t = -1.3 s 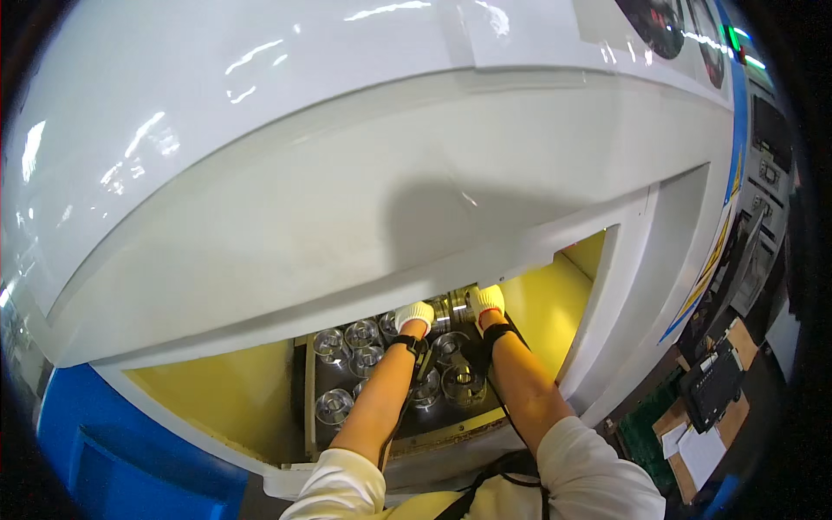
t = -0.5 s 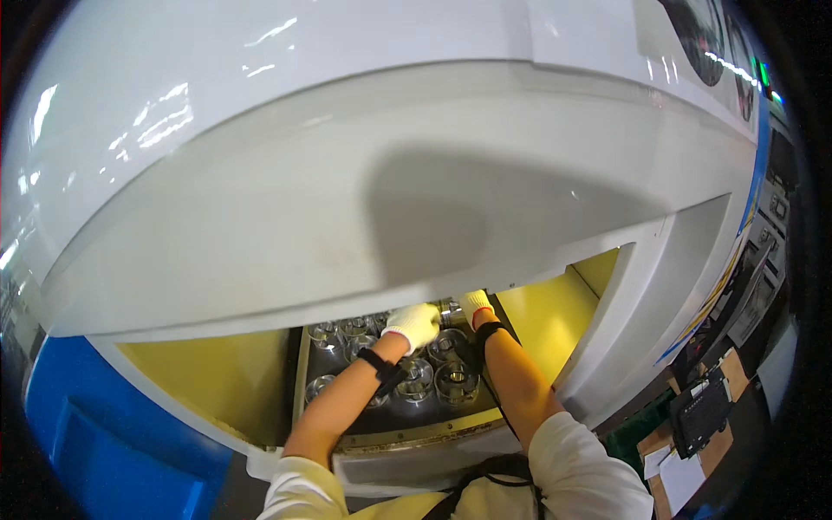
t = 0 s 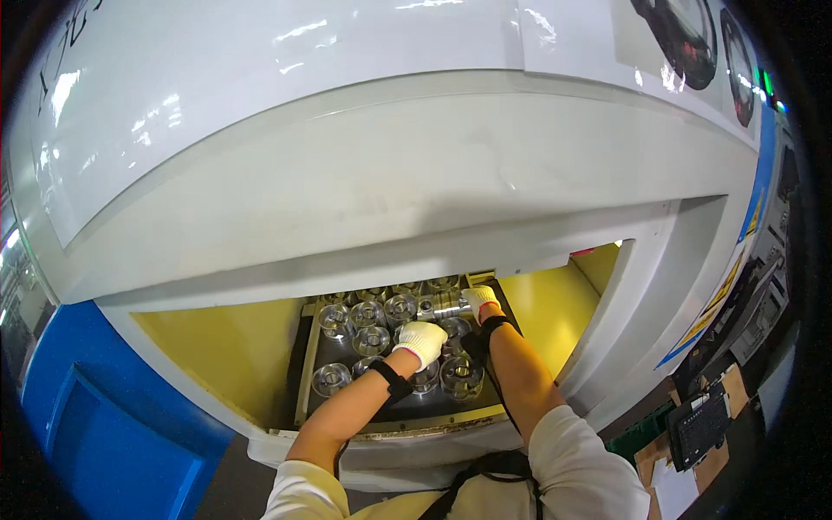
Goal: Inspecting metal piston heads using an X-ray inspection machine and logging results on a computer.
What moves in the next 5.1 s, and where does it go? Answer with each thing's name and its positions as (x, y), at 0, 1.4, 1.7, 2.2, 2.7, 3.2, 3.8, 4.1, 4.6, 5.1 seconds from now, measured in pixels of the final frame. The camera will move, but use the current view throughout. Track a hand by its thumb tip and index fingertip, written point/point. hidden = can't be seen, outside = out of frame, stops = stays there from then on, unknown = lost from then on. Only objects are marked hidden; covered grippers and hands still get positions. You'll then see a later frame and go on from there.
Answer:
shiny metal piston head: (446, 305) (465, 292) (452, 300) (444, 300) stops
blue X-ray machine door: (117, 422) (117, 422) (117, 422) (117, 422) (117, 422) (117, 422) (117, 422) (117, 422) (97, 457) hidden
left hand: (429, 346)/(434, 344) (432, 305)/(433, 300) (425, 307)/(425, 300) (421, 310)/(420, 295) (461, 373)/(460, 368) (455, 386)/(442, 369) outside unknown
right hand: (456, 290)/(464, 294) (485, 280)/(491, 280) (470, 293)/(472, 305) (461, 300)/(466, 304) (475, 421)/(454, 396) (588, 455)/(571, 442) (587, 478)/(571, 482) (572, 489)/(557, 485) outside/(574, 517) outside

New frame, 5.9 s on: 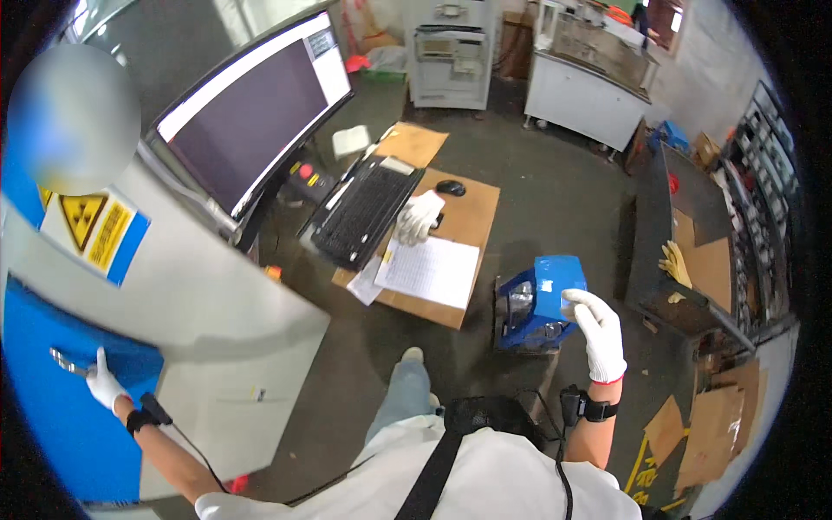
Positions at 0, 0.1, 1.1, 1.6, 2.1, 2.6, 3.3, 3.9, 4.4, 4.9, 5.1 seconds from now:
left hand: (98, 348)/(104, 367) (97, 343)/(104, 361) (331, 366)/(326, 377) (424, 343)/(418, 356) (413, 332)/(408, 345) (418, 340)/(414, 353) (420, 342)/(415, 353) (419, 342)/(416, 353) (421, 345)/(411, 358) (400, 217)/(384, 210) (390, 202)/(375, 198)
right hand: (577, 306)/(568, 294) (579, 304)/(571, 292) (474, 204)/(471, 190) (457, 208)/(457, 208) (454, 193)/(448, 179) (450, 214)/(441, 201) stops

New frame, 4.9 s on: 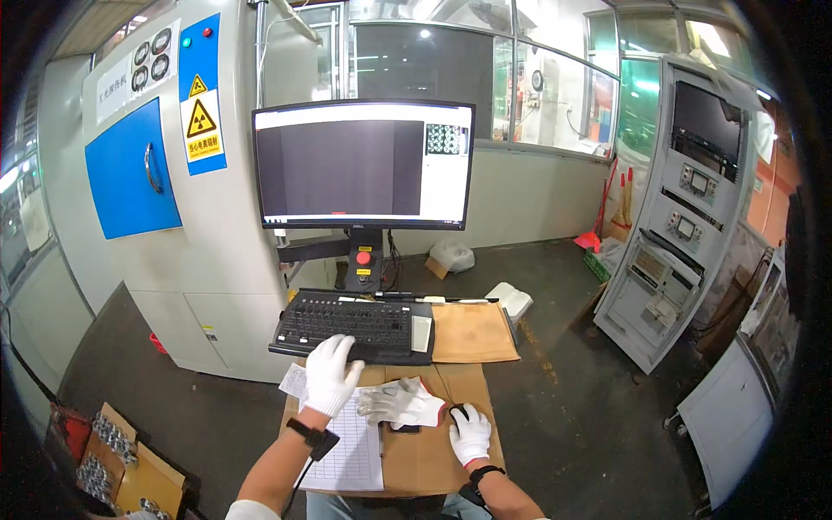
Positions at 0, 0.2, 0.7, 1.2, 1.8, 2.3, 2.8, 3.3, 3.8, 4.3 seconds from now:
left hand: (359, 364)/(350, 340) (378, 347)/(369, 328) (387, 330)/(376, 316) (380, 329)/(370, 317) (309, 318)/(295, 309) (339, 323)/(327, 312) (400, 333)/(395, 322) (398, 336)/(392, 325) stops

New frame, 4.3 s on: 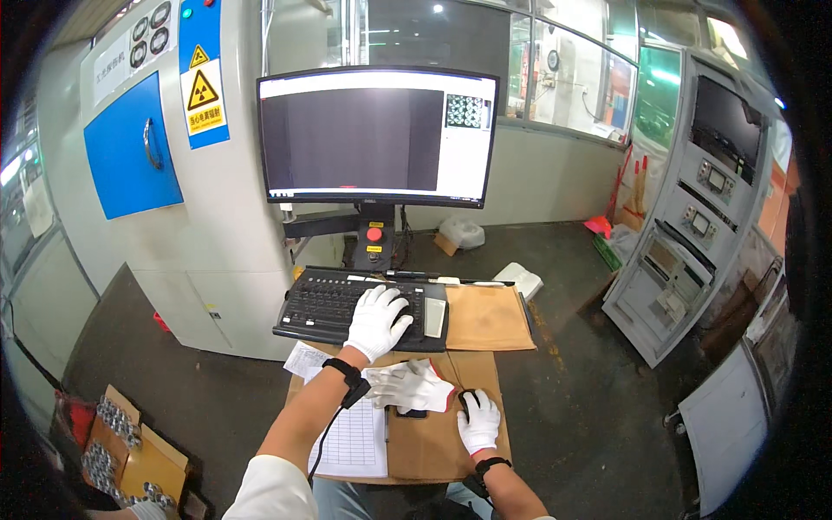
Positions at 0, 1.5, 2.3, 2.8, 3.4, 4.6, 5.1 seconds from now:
left hand: (408, 319)/(403, 303) (316, 300)/(314, 288) (399, 307)/(395, 295) (310, 294)/(305, 287) (333, 300)/(334, 291) (336, 423)/(332, 417) (336, 422)/(333, 416)

